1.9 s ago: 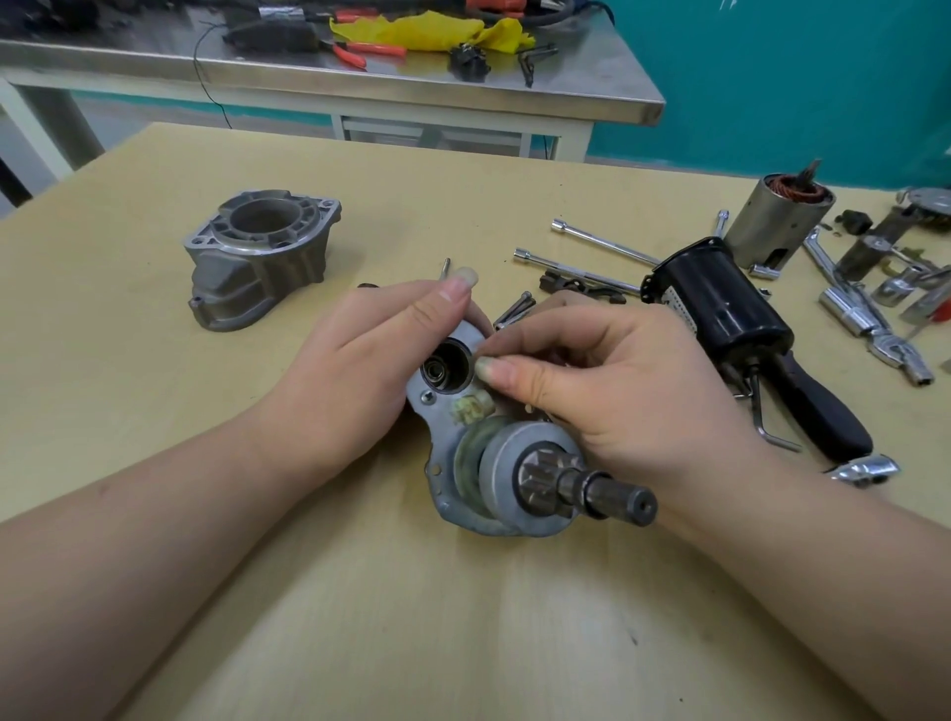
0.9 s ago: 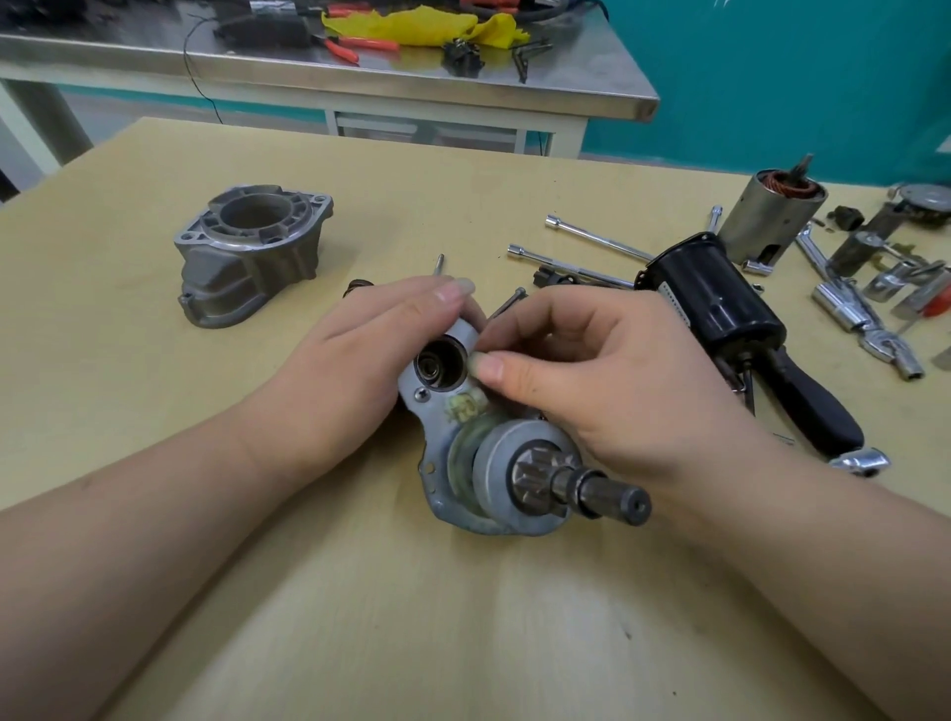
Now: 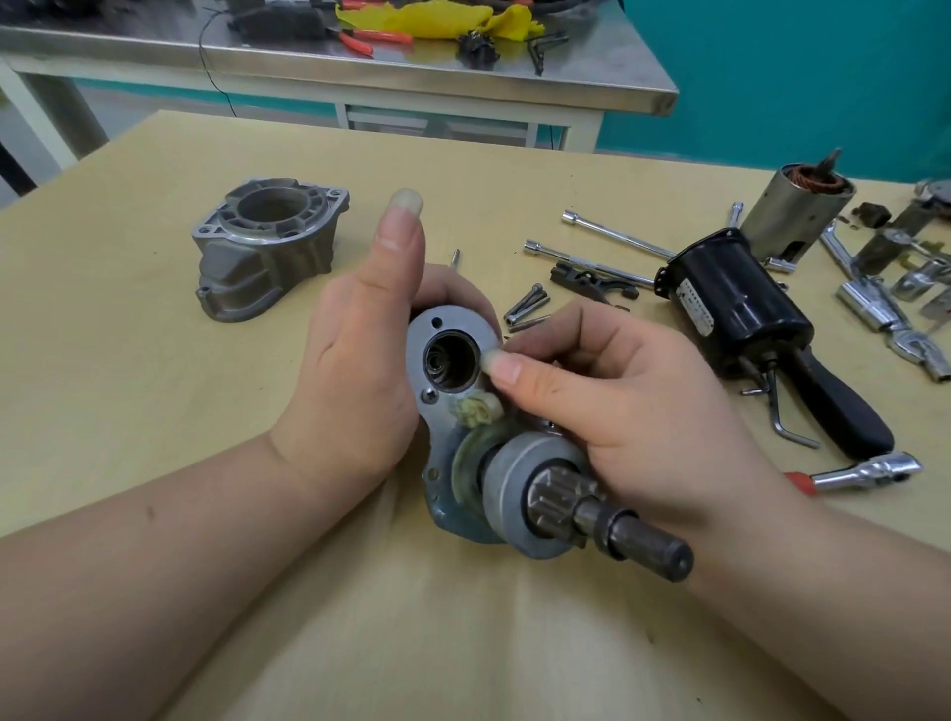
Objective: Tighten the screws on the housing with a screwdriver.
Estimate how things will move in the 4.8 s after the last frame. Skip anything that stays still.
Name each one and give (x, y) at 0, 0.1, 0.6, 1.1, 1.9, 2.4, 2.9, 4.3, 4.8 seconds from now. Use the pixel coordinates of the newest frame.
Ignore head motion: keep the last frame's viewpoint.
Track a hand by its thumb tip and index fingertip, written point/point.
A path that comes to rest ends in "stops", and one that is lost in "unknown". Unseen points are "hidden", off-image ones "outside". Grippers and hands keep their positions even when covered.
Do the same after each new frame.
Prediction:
starter motor housing with pinion shaft: (493, 449) (488, 449) (478, 445) (501, 433) (510, 449) (511, 437) (513, 434) (506, 432) (506, 428)
stubby screwdriver with red and clear handle: hidden hidden (607, 343) (607, 343) (607, 343) (607, 343) (607, 343) (545, 337) (549, 327)
left hand: (394, 210)/(496, 338) (379, 208)/(492, 330) (363, 202)/(486, 326) (402, 171)/(493, 328) (454, 233)/(505, 341) (454, 234)/(508, 348) (455, 227)/(503, 350) (463, 223)/(513, 334) (456, 211)/(522, 327)
right hand: (481, 372)/(508, 376) (478, 372)/(504, 373) (477, 350)/(482, 396) (490, 342)/(502, 392) (489, 352)/(524, 400) (526, 344)/(520, 368) (559, 369)/(578, 318) (538, 371)/(531, 274) (533, 364)/(521, 270)

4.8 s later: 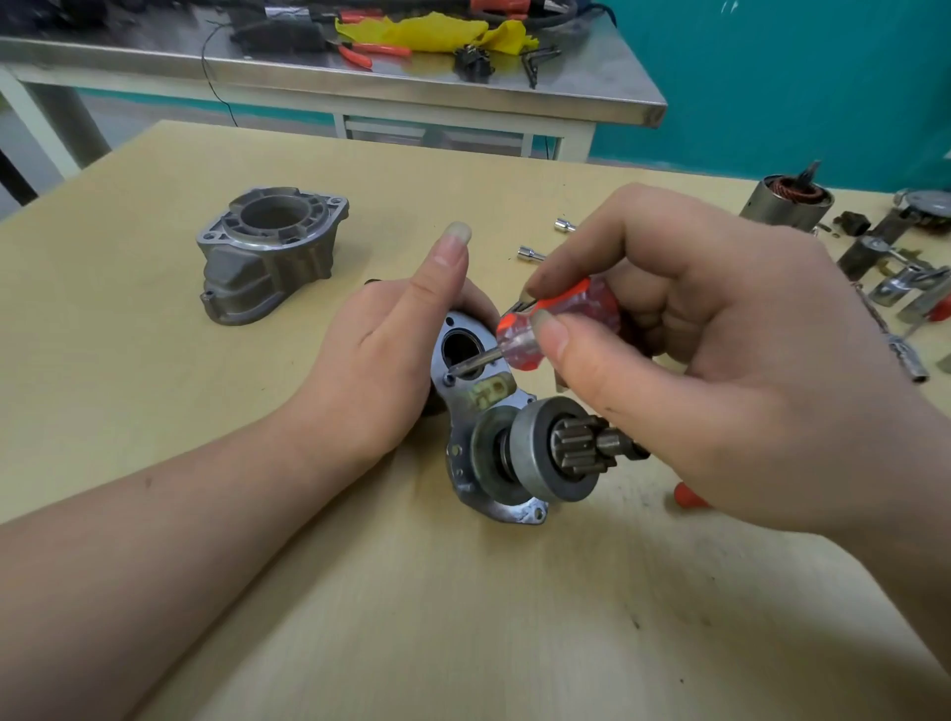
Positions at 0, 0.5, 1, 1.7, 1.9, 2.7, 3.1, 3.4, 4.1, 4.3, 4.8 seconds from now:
starter motor housing with pinion shaft: (499, 425) (498, 427) (497, 426) (497, 425) (497, 426) (496, 426) (501, 428) (491, 438) (485, 446) stops
stubby screwdriver with red and clear handle: (538, 329) (537, 335) (536, 337) (534, 332) (535, 331) (530, 341) (600, 264) (590, 353) hidden hidden hidden
left hand: (452, 220)/(514, 330) (452, 224)/(510, 338) (454, 228)/(510, 343) (455, 233)/(511, 338) (458, 228)/(513, 348) (472, 253)/(496, 357) (479, 287)/(480, 355) (471, 281)/(487, 351) (471, 265)/(496, 349) (449, 239)/(505, 343) (437, 213)/(508, 339)
right hand: (523, 363)/(512, 276) (519, 368)/(514, 280) (518, 372)/(513, 293) (515, 357)/(503, 280) (511, 327)/(522, 323) (497, 347)/(497, 321) (618, 248)/(579, 223) (582, 352)/(564, 320) (535, 386)/(531, 392) (535, 361)/(531, 347) (528, 352)/(522, 332)

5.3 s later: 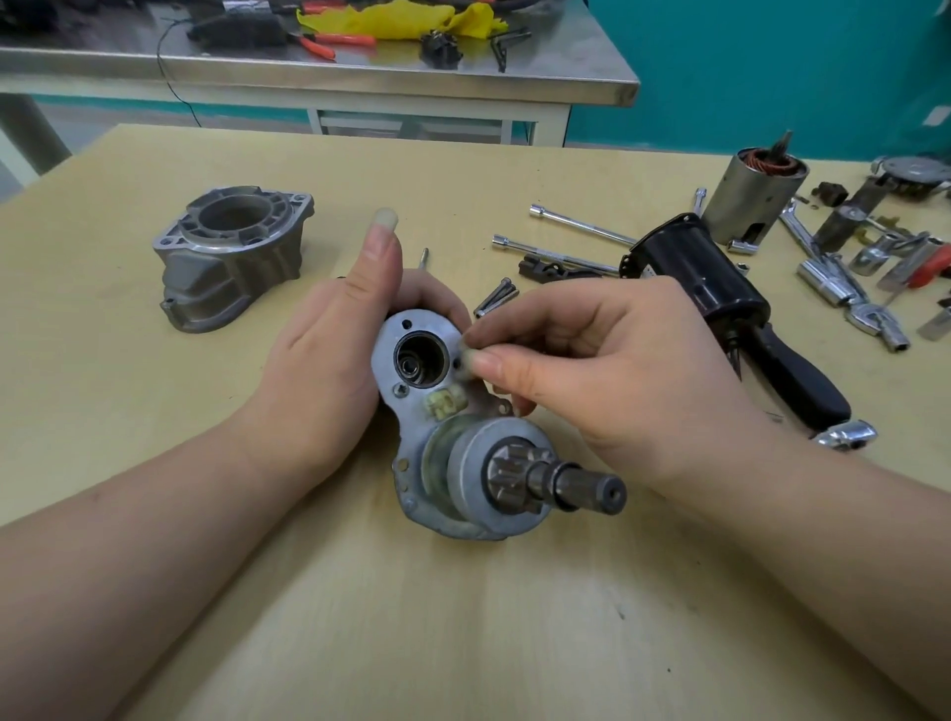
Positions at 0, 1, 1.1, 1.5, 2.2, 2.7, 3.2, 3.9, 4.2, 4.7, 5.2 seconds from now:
starter motor housing with pinion shaft: (462, 440) (459, 444) (458, 442) (446, 444) (459, 431) (464, 435) (469, 436) (496, 430) (502, 426) (508, 419) (506, 420)
stubby screwdriver with red and clear handle: hidden hidden hidden (606, 342) hidden hidden hidden hidden (568, 348) (588, 283) (581, 285)
small silver screw: (465, 348) hidden hidden hidden hidden hidden hidden (502, 345) (498, 345) (490, 345) (482, 344)
left hand: (371, 213)/(474, 327) (372, 217)/(469, 334) (372, 214)/(471, 333) (333, 205)/(450, 315) (317, 199)/(443, 308) (326, 195)/(450, 312) (390, 211)/(455, 330) (490, 331)/(483, 348) (486, 330)/(480, 354) (483, 323)/(483, 352) (480, 320)/(482, 351)
right hand: (480, 367)/(472, 347) (451, 370)/(476, 354) (450, 371)/(474, 361) (437, 357)/(450, 380) (438, 354)/(450, 386) (447, 351)/(470, 382) (450, 354)/(481, 384) (517, 364)/(502, 377) (552, 356)/(558, 329) (586, 307)/(567, 265) (580, 303)/(556, 255)

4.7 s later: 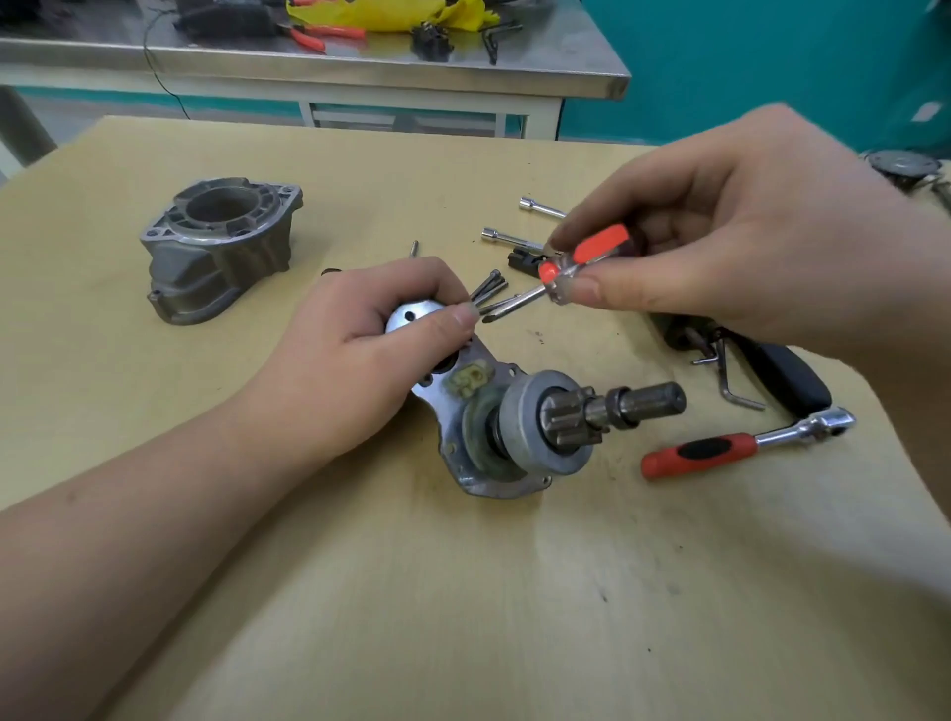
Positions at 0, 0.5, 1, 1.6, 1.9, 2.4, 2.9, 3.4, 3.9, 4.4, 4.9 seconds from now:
starter motor housing with pinion shaft: (493, 407) (492, 408) (492, 407) (492, 407) (493, 407) (493, 406) (499, 399) (497, 396) (497, 389) stops
stubby screwdriver with red and clear handle: (569, 271) (560, 272) (554, 276) (550, 274) (548, 272) (556, 267) (529, 280) (532, 268) (545, 278) (526, 276) (532, 266)
left hand: (468, 313)/(469, 342) (465, 309)/(468, 340) (465, 309)/(466, 340) (469, 310)/(467, 341) (466, 310)/(468, 340) (465, 312)/(468, 336) (421, 221)/(467, 318) (410, 207)/(460, 316) (410, 207)/(460, 317) (399, 206)/(451, 312) (398, 204)/(451, 311)
right hand: (566, 294)/(550, 254) (559, 290)/(538, 243) (553, 293)/(531, 246) (549, 299)/(540, 243) (541, 296)/(522, 242) (500, 250)/(493, 204) (514, 221)/(548, 263) (538, 197)/(518, 243) (515, 231)/(518, 239) (521, 211)/(506, 216) (528, 241)/(502, 200)

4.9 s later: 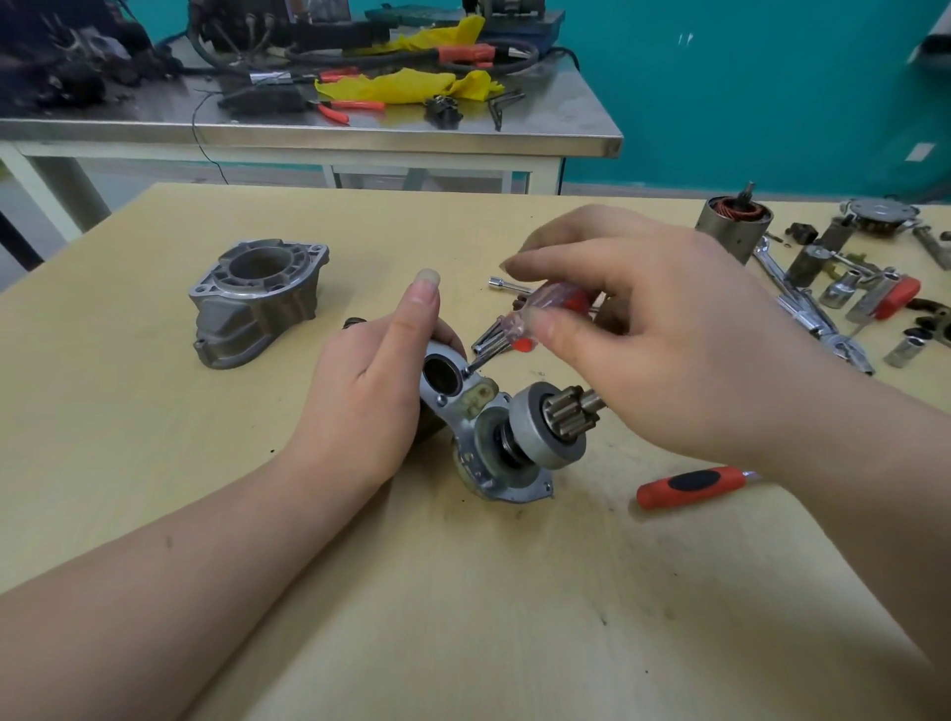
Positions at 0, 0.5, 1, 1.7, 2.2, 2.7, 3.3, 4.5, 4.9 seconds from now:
stubby screwdriver with red and clear handle: (529, 320) (523, 316) (518, 320) (524, 318) (521, 323) (523, 309) (516, 328) (515, 330) (514, 336)
right hand: (525, 299)/(503, 263) (513, 300)/(499, 240) (507, 292)/(500, 270) (516, 305)/(496, 254) (505, 289)/(502, 281) (507, 311)/(499, 265) (509, 292)/(497, 269) (503, 283)/(499, 290) (495, 303)/(494, 293)

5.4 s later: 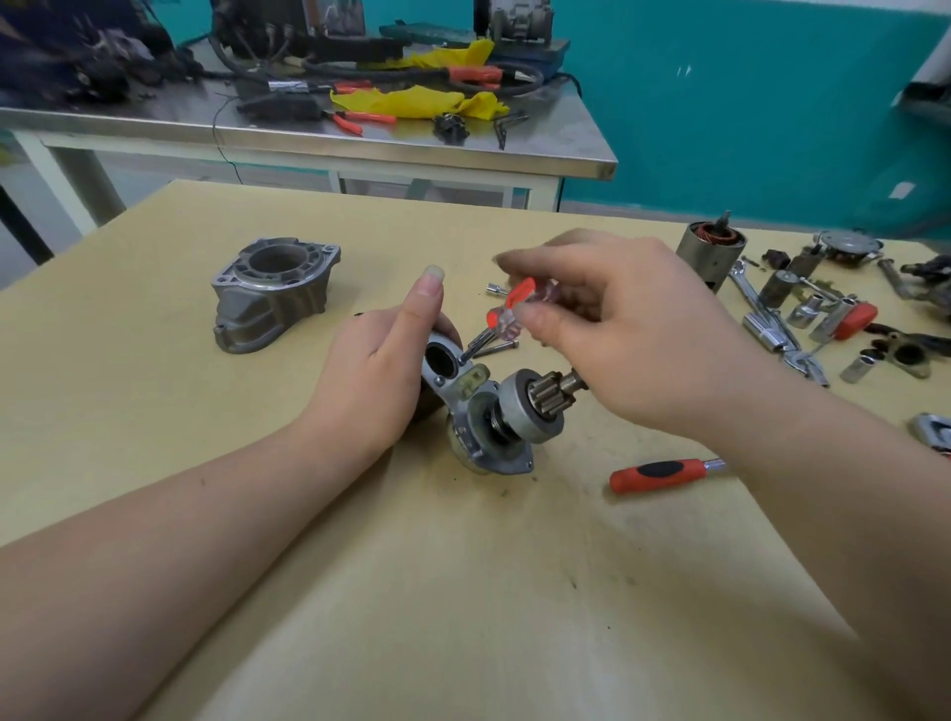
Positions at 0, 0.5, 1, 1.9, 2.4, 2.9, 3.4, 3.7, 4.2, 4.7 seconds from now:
starter motor housing with pinion shaft: (489, 404) (488, 409) (485, 404) (485, 404) (484, 405) (484, 405) (476, 415) (473, 417) (466, 422) (454, 440)
stubby screwdriver with red and clear handle: (513, 312) (508, 329) (494, 333) (496, 333) (498, 334) (497, 335) (493, 343) (490, 343) (481, 348) (582, 259)
small silver screw: (464, 360) (465, 366) hidden hidden hidden hidden hidden hidden hidden (440, 382)
left hand: (423, 266)/(458, 351) (424, 267)/(463, 350) (398, 261)/(461, 349) (402, 261)/(457, 347) (402, 262)/(459, 350) (402, 262)/(458, 348) (407, 266)/(460, 357) (401, 269)/(455, 352) (412, 261)/(460, 346) (440, 360)/(440, 378)
right hand: (513, 304)/(493, 261) (510, 293)/(525, 297) (513, 320)/(500, 306) (517, 318)/(505, 305) (526, 323)/(504, 308) (521, 322)/(506, 310) (470, 318)/(507, 325) (466, 333)/(487, 328) (460, 345)/(501, 344) (564, 262)/(574, 245)

